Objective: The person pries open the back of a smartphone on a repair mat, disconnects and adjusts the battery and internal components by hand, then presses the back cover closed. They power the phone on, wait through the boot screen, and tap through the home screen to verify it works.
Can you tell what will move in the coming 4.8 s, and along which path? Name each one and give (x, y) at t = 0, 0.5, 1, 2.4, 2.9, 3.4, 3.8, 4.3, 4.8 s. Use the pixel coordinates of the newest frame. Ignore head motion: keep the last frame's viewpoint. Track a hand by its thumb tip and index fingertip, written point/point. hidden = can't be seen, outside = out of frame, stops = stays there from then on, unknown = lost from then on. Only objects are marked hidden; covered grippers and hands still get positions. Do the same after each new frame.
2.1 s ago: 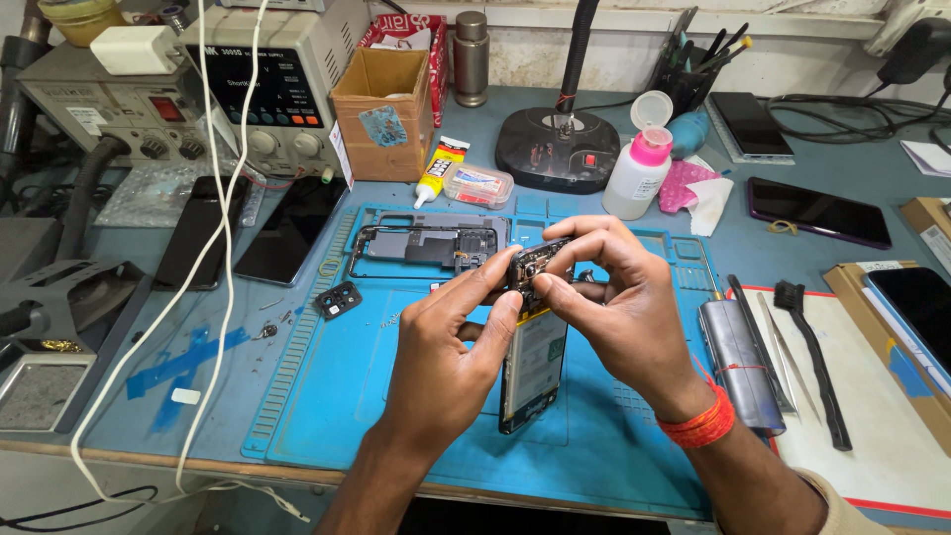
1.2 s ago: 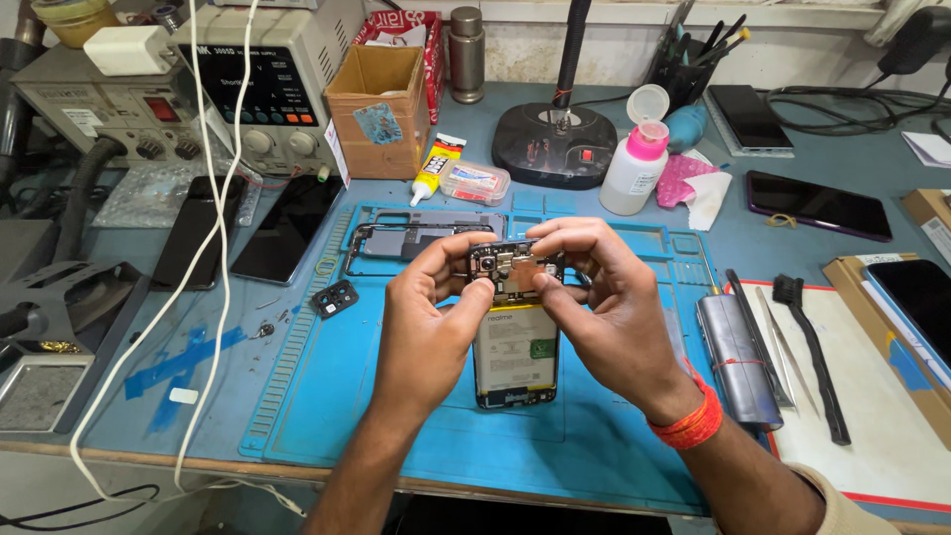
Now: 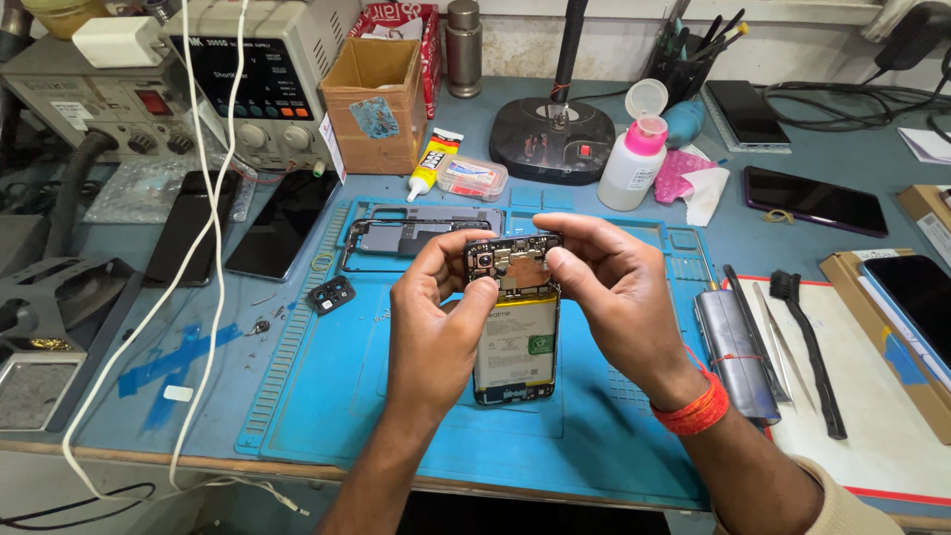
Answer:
opened realme smartphone: (514, 321) (516, 322) (510, 320) (511, 317) (505, 322) (498, 332) (489, 321) (495, 323) (484, 313)
black cleaning brush: (811, 346) (811, 346) (811, 346) (811, 346) (811, 346) (811, 346) (811, 346) (758, 289) (576, 369)
left hand: (492, 281)/(496, 242) (498, 333)/(507, 293) (494, 333)/(498, 292) (494, 331)/(499, 297) (497, 343)/(485, 291) (491, 345)/(477, 303) (481, 337)/(467, 300) (484, 333)/(466, 280) (470, 321)/(455, 277)
right hand: (553, 256)/(539, 221) (556, 250)/(542, 222) (537, 279)/(525, 221) (534, 274)/(526, 235) (530, 290)/(524, 241) (544, 283)/(535, 249) (724, 279)/(743, 252) (741, 301)/(739, 285) (565, 403)/(532, 384)

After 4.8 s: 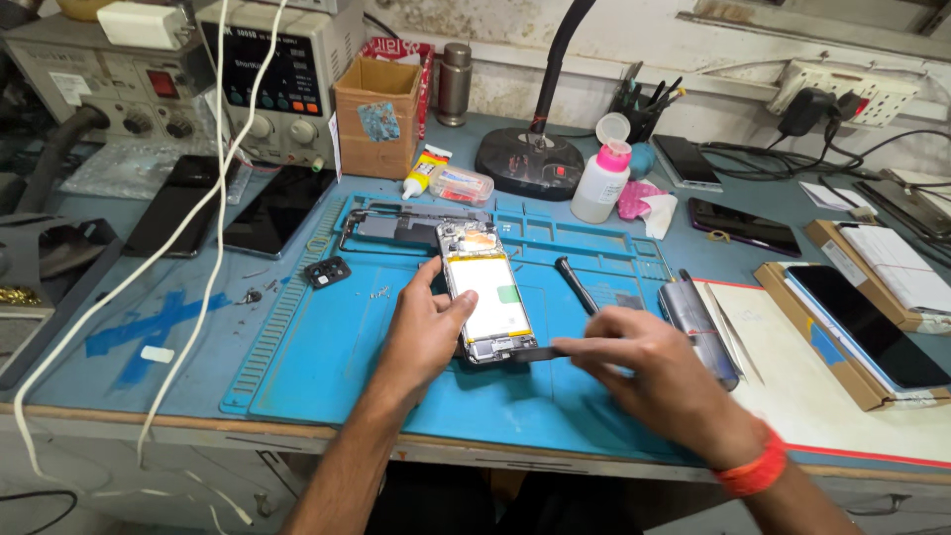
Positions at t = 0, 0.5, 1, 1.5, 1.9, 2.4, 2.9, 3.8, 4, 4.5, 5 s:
opened realme smartphone: (486, 291) (480, 288) (482, 286) (478, 282) (478, 282) (485, 275) (487, 284) (524, 277) (526, 279) (516, 279) (517, 282)
black cleaning brush: (576, 351) (555, 357) (557, 365) (565, 357) (580, 346) (741, 289) (743, 317) stops
left hand: (473, 295)/(455, 257) (466, 293)/(440, 259) (469, 291)/(449, 259) (465, 288)/(442, 253) (467, 287)/(444, 251) (478, 284)/(462, 260) (482, 290)/(467, 257) (522, 293)/(512, 229) (530, 309)/(512, 235) (529, 315)/(507, 227) (533, 325)/(510, 230)
right hand: (575, 370)/(543, 347) (564, 376)/(535, 352) (553, 385)/(528, 362) (553, 374)/(531, 349) (577, 363)/(559, 340) (721, 293)/(723, 261) (522, 297)/(506, 260) (540, 271)/(524, 239) (541, 272)/(526, 238) (542, 271)/(526, 238) (542, 282)/(529, 247)

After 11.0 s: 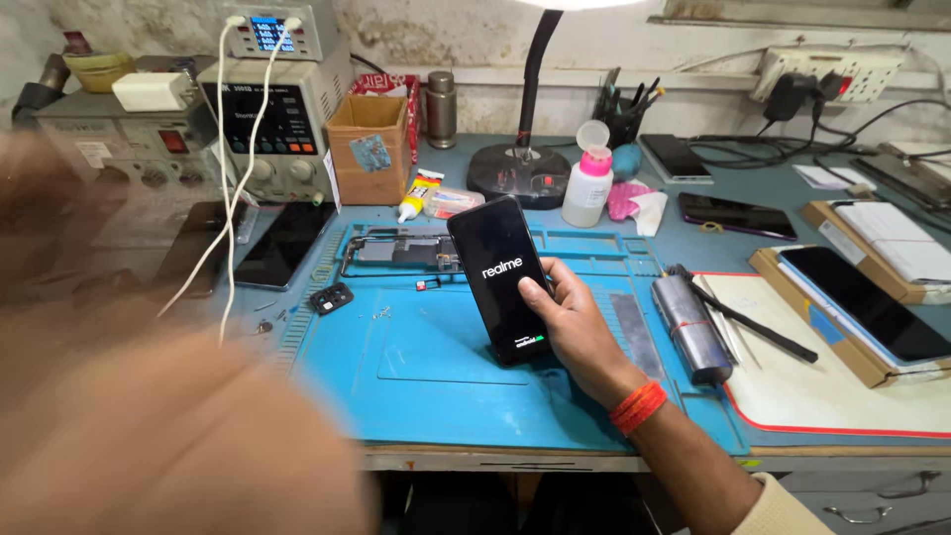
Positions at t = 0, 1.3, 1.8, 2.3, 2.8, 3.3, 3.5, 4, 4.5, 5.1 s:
opened realme smartphone: (502, 279) (530, 295) stops
left hand: (210, 534)/(9, 356) (523, 302)/(527, 293) (534, 316)/(525, 296) (535, 318)/(524, 295) (524, 308)/(520, 294) (502, 294)/(507, 315) (501, 295)/(509, 317) (498, 305)/(508, 313) (496, 311)/(511, 311) (494, 312)/(509, 307)
right hand: (522, 280)/(509, 275) (545, 311)/(534, 286) (546, 311)/(535, 283) (545, 311)/(534, 285) (567, 300)/(542, 282) stops

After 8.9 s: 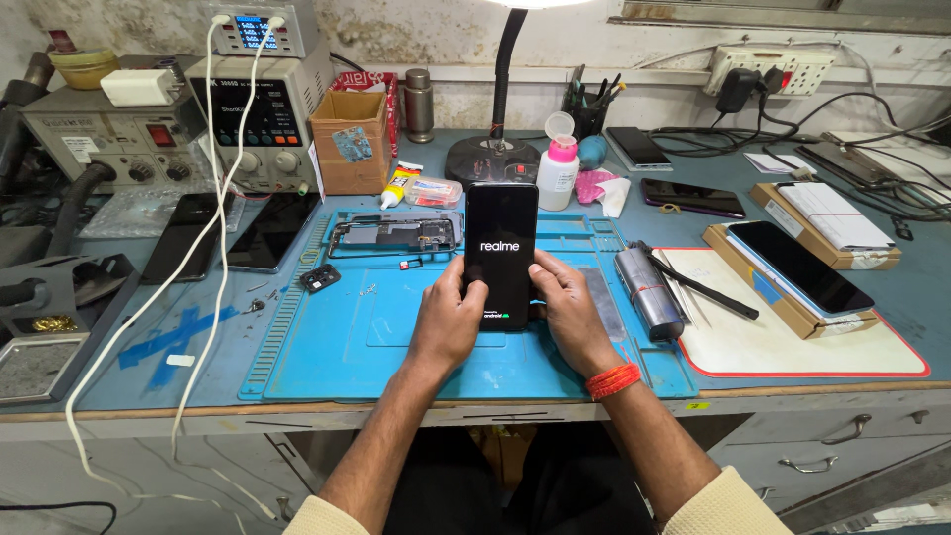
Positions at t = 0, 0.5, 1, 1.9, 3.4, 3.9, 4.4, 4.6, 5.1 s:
left hand: (476, 281)/(483, 272) (475, 281)/(482, 272) (475, 281)/(482, 271) (475, 280)/(481, 274) (480, 284)/(476, 266) (483, 291)/(477, 270) (488, 296)/(481, 274) (490, 296)/(483, 275) (477, 301)/(479, 273)
right hand: (533, 266)/(516, 248) (533, 267)/(515, 248) (531, 267)/(513, 247) (532, 266)/(512, 247) (533, 269)/(513, 250) (531, 270)/(516, 251) (529, 270)/(509, 260) stops

